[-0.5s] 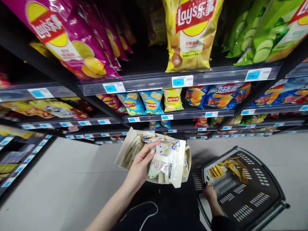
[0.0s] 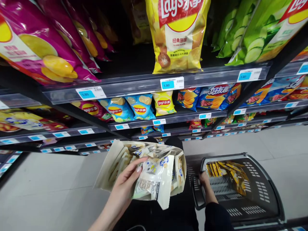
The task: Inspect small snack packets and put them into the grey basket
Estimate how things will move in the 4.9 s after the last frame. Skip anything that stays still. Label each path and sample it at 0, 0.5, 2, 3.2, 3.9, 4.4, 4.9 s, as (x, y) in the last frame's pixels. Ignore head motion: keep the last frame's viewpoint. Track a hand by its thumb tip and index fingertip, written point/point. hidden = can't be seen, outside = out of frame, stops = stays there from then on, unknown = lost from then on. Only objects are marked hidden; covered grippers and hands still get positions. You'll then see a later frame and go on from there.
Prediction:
grey shopping basket: (237, 191) (222, 162) (201, 181) stops
small cream snack packet with blue logo: (154, 179) (158, 180) (137, 192) (140, 194) (138, 201) (142, 199) (144, 198)
left hand: (143, 165)/(146, 159) (143, 170)/(147, 165) (125, 200)/(130, 186) (125, 188)/(127, 198) (117, 215)/(117, 202) (119, 197)/(130, 192) (122, 196)/(128, 194)
right hand: (198, 170)/(200, 169) (187, 153)/(189, 152) (160, 189)/(152, 191) (152, 191)/(155, 183) (162, 182)/(163, 193) (163, 180)/(164, 189) (166, 181)/(166, 191)

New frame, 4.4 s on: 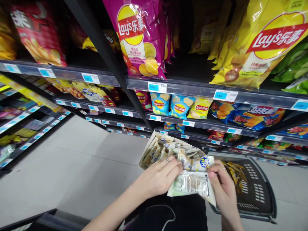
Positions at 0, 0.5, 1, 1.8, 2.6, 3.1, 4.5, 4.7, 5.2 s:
small cream snack packet with blue logo: (193, 179) (194, 180) (192, 181) (190, 187) (195, 182) (199, 178) (214, 182) (211, 175) (213, 163)
left hand: (178, 170)/(182, 171) (176, 171)/(181, 171) (175, 164)/(172, 172) (179, 174)/(175, 168) (168, 174)/(176, 174) (185, 178)/(179, 156) (190, 183)/(195, 179) (191, 185)/(194, 184) (194, 179)/(195, 184)
right hand: (210, 171)/(208, 178) (212, 173)/(211, 181) (210, 179)/(209, 183) (210, 185)/(221, 177) (223, 196)/(218, 192) (215, 182)/(218, 174) (215, 181)/(216, 183) (213, 174)/(215, 175) (215, 163)/(218, 164)

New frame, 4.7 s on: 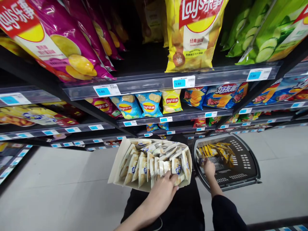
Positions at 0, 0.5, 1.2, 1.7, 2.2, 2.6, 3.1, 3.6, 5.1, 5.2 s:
small cream snack packet with blue logo: (202, 162) (201, 150) (204, 153) stops
small cream snack packet with blue logo: (166, 169) (167, 172) (182, 169) (172, 183) (170, 182) (179, 170) (171, 169) (168, 173) (166, 192) (166, 197)
left hand: (174, 185)/(179, 182) (174, 179)/(175, 184) (169, 170)/(168, 157) (158, 181)/(162, 157) (158, 177)/(158, 154) (166, 182)/(158, 147) (158, 180)/(160, 171) (155, 176)/(158, 170) (156, 184)/(157, 184) (154, 190)/(159, 189)
right hand: (203, 161)/(205, 161) (203, 150)/(206, 150) (195, 184)/(193, 172) (194, 182)/(183, 177) (187, 185)/(188, 164) (185, 163)/(189, 156) (185, 173)/(188, 157) (186, 179)/(178, 173) (179, 180)/(180, 188) (178, 183)/(179, 192)

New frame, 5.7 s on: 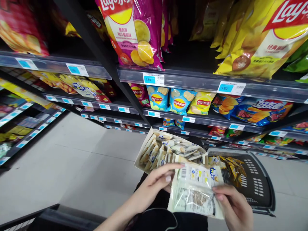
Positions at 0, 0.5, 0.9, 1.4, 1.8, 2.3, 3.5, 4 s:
small cream snack packet with blue logo: (196, 189) (195, 179) (193, 180) (195, 181) (195, 180) (188, 180) (194, 186) (200, 188)
left hand: (173, 177)/(182, 166) (177, 182)/(184, 174) (180, 182)/(184, 177) (180, 174)/(170, 181) (183, 175)/(168, 173) (177, 172)/(167, 169) (183, 178)/(172, 169) (186, 179)/(180, 179)
right hand: (216, 194)/(213, 193) (212, 189)/(209, 185) (212, 184)/(207, 184) (217, 191)/(212, 188) (219, 188)/(216, 183) (214, 189)/(207, 186) (217, 189)/(219, 187) (220, 189)/(220, 182)

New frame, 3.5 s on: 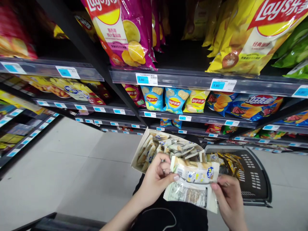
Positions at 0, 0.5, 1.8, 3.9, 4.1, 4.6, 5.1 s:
small cream snack packet with blue logo: (192, 184) (198, 185) (190, 179) (212, 158) (212, 158) (212, 158) hidden
small cream snack packet with blue logo: hidden hidden hidden (185, 163) (186, 163) (174, 169) (185, 197)
left hand: (179, 175)/(169, 168) (182, 177)/(176, 177) (170, 173)/(168, 185) (180, 163)/(176, 157) (180, 164)/(180, 155) (170, 168)/(173, 168) (151, 199)/(163, 204)
right hand: (213, 185)/(215, 183) (216, 184)/(216, 177) (208, 182)/(204, 184) (220, 152)/(218, 153) (221, 156)/(220, 160) (201, 180)/(201, 176) (215, 181)/(188, 159)

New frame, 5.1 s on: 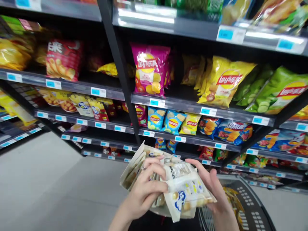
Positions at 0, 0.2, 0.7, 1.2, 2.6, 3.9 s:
small cream snack packet with blue logo: (187, 188) (190, 163) (194, 175) (204, 179) (202, 195) (206, 196)
left hand: (160, 182)/(169, 193) (168, 161)/(176, 156) (179, 176)/(184, 161) (183, 178)/(178, 153) (195, 183)/(195, 187) (195, 185)/(191, 194)
right hand: (209, 168)/(187, 161) (205, 167)/(204, 146) (212, 181)/(216, 154) (212, 161)/(212, 158) (222, 185)/(219, 192) (217, 191)/(217, 195)

